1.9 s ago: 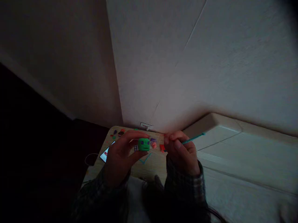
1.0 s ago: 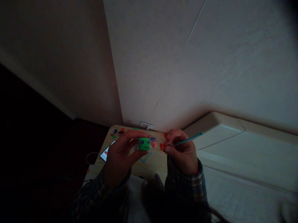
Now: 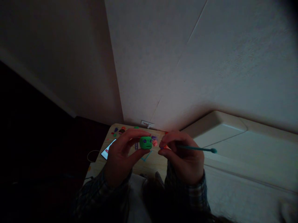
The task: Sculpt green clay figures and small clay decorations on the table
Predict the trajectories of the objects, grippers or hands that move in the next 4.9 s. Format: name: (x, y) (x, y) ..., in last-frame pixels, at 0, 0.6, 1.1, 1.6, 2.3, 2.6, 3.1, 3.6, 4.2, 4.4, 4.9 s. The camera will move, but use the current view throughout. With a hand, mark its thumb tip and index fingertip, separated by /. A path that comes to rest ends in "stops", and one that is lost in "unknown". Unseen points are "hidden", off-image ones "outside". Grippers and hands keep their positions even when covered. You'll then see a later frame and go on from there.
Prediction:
teal sculpting tool: (191, 148) (190, 150) (183, 149) (183, 144) (185, 143) (185, 144) (185, 143) (187, 146) (182, 150) (183, 153) (182, 156)
right hand: (154, 148)/(162, 144) (163, 147)/(161, 150) (174, 144)/(167, 160) (163, 147)/(163, 151) (165, 144)/(165, 148) (169, 143)/(164, 150) (167, 142)/(165, 148) (167, 148)/(161, 152) (154, 146)/(155, 147) (156, 145)/(153, 145) (156, 144)/(155, 145)

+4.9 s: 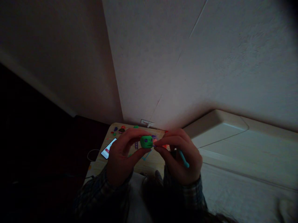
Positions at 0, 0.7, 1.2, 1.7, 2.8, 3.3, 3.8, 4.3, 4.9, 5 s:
green clay head: (146, 142) (143, 141) (142, 149) (147, 153) (145, 150) (145, 149) (145, 148) (146, 147) (144, 145) (144, 144)
teal sculpting tool: (182, 156) (181, 156) (180, 148) (174, 149) (183, 150) (185, 150) (188, 158) (180, 161) (174, 165) (172, 165)
small purple clay strip: (153, 146) (157, 144) (155, 140) (157, 140) (160, 142) (161, 144) (159, 150) (152, 153) (151, 149) (151, 149)
left hand: (150, 146)/(150, 137) (150, 146)/(146, 135) (146, 159)/(147, 143) (152, 164)/(153, 146) (149, 159)/(151, 144) (149, 156)/(150, 144) (149, 154)/(149, 142) (150, 152)/(150, 140) (147, 150)/(148, 137) (146, 149)/(147, 137)
right hand: (155, 144)/(155, 145) (159, 143)/(157, 144) (159, 140)/(160, 142) (160, 138)/(158, 139) (163, 141)/(160, 144) (162, 142)/(162, 146) (157, 148)/(157, 150) (153, 150)/(155, 153) (157, 148)/(154, 149) (156, 147)/(154, 148)

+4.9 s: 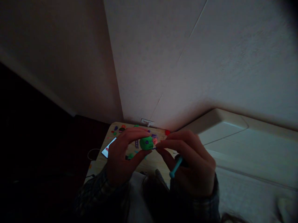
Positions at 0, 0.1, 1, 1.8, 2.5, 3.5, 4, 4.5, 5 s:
teal sculpting tool: (178, 164) (176, 164) (172, 161) (171, 161) (178, 160) (178, 161) (182, 172) (181, 174) (206, 174)
small purple clay strip: (154, 148) (154, 147) (154, 145) (154, 145) (154, 148) (154, 149) (154, 148) (153, 150) (149, 152)
right hand: (159, 147)/(157, 148) (159, 146)/(157, 147) (159, 142)/(157, 144) (158, 144)/(155, 145) (157, 147)/(157, 146) (157, 148)/(156, 148) (160, 148)/(156, 149) (158, 151)/(155, 151) (190, 171)/(164, 170)

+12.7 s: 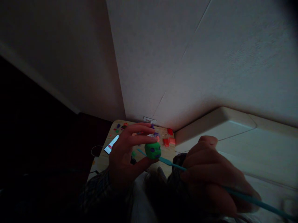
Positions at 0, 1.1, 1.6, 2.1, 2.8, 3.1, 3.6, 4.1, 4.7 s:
green clay head: (153, 151) (155, 151) (153, 152) (155, 156) (159, 158) stops
teal sculpting tool: (217, 185) (218, 184) (213, 175) (208, 167) (200, 161) (197, 159) (196, 160) (195, 156) (195, 159)
small purple clay strip: (157, 157) hidden (156, 158) (158, 162) (160, 164) (160, 164) (160, 163) (160, 164) (161, 166)
left hand: (158, 160)/(156, 141) (160, 161)/(160, 141) (159, 162)/(156, 142) (161, 169)/(160, 147) (167, 172)/(164, 150) (167, 172)/(165, 149) (167, 176)/(165, 150) (166, 176)/(165, 150) (164, 177)/(163, 151)

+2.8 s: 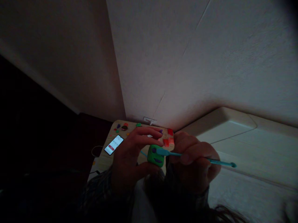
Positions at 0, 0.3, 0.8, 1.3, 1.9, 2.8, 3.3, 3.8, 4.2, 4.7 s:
green clay head: (156, 155) (156, 155) (156, 155) (156, 155) (157, 157) (155, 154) (155, 159) (153, 147) stops
teal sculpting tool: (196, 158) (193, 156) (192, 157) (191, 153) (191, 156) (201, 150) (184, 151) (181, 153) stops
left hand: (163, 169)/(161, 148) (164, 169)/(162, 147) (164, 172)/(163, 148) (163, 173)/(162, 148) (161, 174)/(161, 149) (158, 170)/(161, 147) (160, 175)/(162, 153) (157, 156)/(158, 140) stops
right hand: (198, 161)/(177, 165) (195, 156)/(177, 162) (195, 158)/(177, 166) (196, 153)/(177, 162) (195, 156)/(177, 164) (205, 156)/(185, 151) (155, 166)/(161, 156) unknown

